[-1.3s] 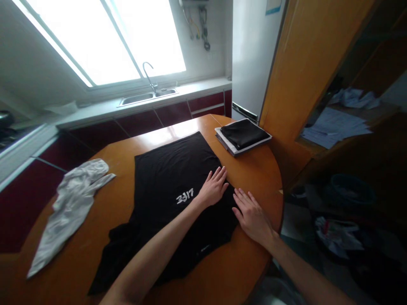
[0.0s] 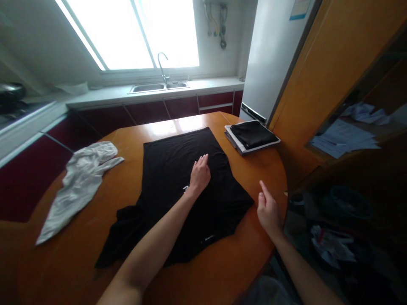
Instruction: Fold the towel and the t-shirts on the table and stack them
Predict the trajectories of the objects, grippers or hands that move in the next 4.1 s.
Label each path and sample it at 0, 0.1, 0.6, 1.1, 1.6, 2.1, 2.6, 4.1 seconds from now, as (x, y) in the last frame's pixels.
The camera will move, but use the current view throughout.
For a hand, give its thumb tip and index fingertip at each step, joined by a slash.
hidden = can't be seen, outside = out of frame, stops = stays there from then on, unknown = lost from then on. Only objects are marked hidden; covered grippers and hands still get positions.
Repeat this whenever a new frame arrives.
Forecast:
black t-shirt with yellow and white print: (183, 188) (183, 188) (183, 188) (183, 188) (183, 188) (183, 188) (188, 189) (193, 186)
left hand: (208, 166)/(211, 155) (219, 172)/(223, 161) unknown
right hand: (261, 193)/(260, 181) (262, 193)/(261, 180) (247, 212)/(252, 192) (240, 248)/(228, 224) (241, 213)/(235, 196) (193, 211)/(190, 198) (165, 223)/(164, 218) (190, 183)/(188, 179)

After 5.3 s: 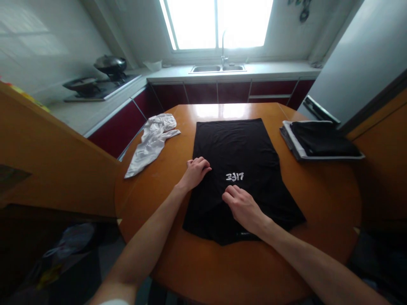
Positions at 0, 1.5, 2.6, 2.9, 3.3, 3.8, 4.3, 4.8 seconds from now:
right hand: (231, 200)/(225, 203) (271, 163)/(266, 165) (259, 198)/(258, 201) (260, 197)/(258, 201) (260, 195)/(258, 197) (276, 158)/(270, 155) (288, 153)/(282, 148) (276, 160)/(272, 151)

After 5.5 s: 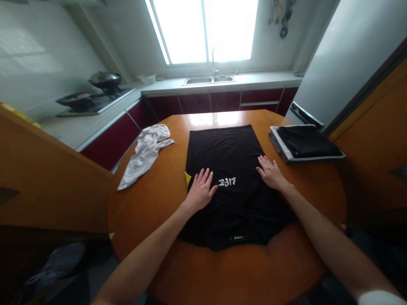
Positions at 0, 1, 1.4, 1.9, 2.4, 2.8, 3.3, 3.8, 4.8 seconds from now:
left hand: (215, 184)/(213, 172) (220, 189)/(215, 174) (220, 189)/(216, 174) (214, 181)/(215, 172) (214, 190)/(209, 176) (219, 193)/(213, 177) (237, 245)/(238, 216) (204, 254)/(216, 237) (179, 237)/(192, 233)
right hand: (259, 166)/(257, 157) (272, 162)/(270, 153) (263, 165)/(266, 157) (266, 162)/(267, 156) (256, 167)/(254, 158) (242, 182)/(242, 166) (252, 230)/(244, 207) (275, 236)/(264, 218) (293, 219)/(278, 214)

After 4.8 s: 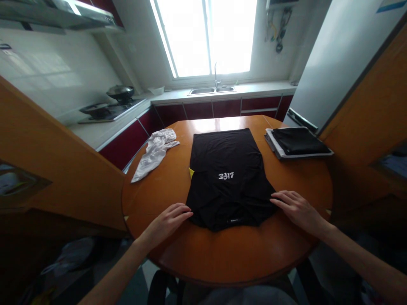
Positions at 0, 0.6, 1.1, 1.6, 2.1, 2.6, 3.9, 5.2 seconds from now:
black t-shirt with yellow and white print: (227, 176) (227, 176) (228, 179) (229, 182) (226, 162) stops
left hand: (183, 218)/(194, 215) (181, 222)/(191, 221) (178, 227)/(189, 226) (182, 217)/(188, 217) (192, 160)/(190, 160) (193, 157)/(191, 157) (215, 181)/(211, 168) (195, 186)/(193, 188)
right hand: (282, 205)/(270, 202) (285, 209)/(274, 209) (290, 212)/(279, 213) (289, 205)/(281, 205) (258, 150)/(258, 151) (254, 149)/(254, 150) (252, 168)/(254, 159) (266, 173)/(267, 177)

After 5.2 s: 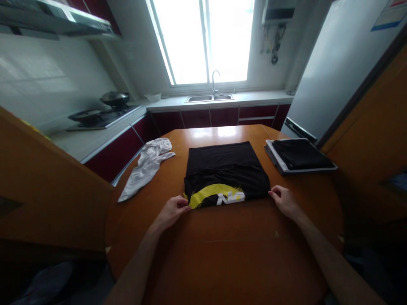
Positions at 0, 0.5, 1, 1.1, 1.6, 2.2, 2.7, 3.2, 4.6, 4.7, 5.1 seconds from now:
left hand: (192, 206)/(189, 208) (188, 194)/(186, 197) (190, 175)/(189, 173) (191, 174)/(191, 172) (198, 176)/(200, 169) (215, 186)/(212, 174) (225, 196)/(224, 182) (208, 186)/(209, 177) (188, 203)/(201, 197) (187, 207)/(203, 197) (187, 200)/(201, 194)
right hand: (270, 190)/(271, 194) (270, 190)/(272, 196) (263, 169)/(263, 169) (262, 169)/(263, 170) (258, 169)/(256, 166) (249, 174)/(251, 166) (242, 180)/(243, 171) (238, 186)/(234, 176) (273, 196)/(257, 189) (273, 196)/(257, 188) (272, 190)/(261, 188)

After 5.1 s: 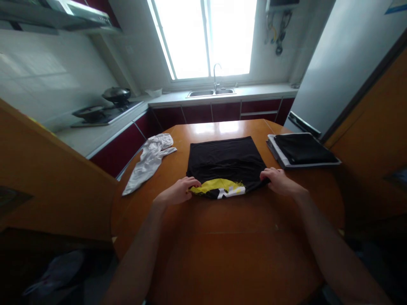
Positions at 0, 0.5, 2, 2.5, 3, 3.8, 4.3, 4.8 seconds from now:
black t-shirt with yellow and white print: (225, 168) (225, 174) (222, 191) stops
left hand: (188, 194)/(201, 188) (187, 203)/(191, 202) (186, 177)/(185, 181) (217, 189)/(215, 177) (224, 185)/(222, 173) (217, 184)/(214, 173) (196, 175)/(191, 169) (221, 191)/(222, 179)
right hand: (272, 184)/(262, 183) (270, 192)/(267, 191) (252, 164)/(250, 164) (225, 188)/(223, 175) (227, 184)/(226, 172) (230, 182)/(230, 171) (248, 170)/(252, 161) (224, 192)/(223, 180)

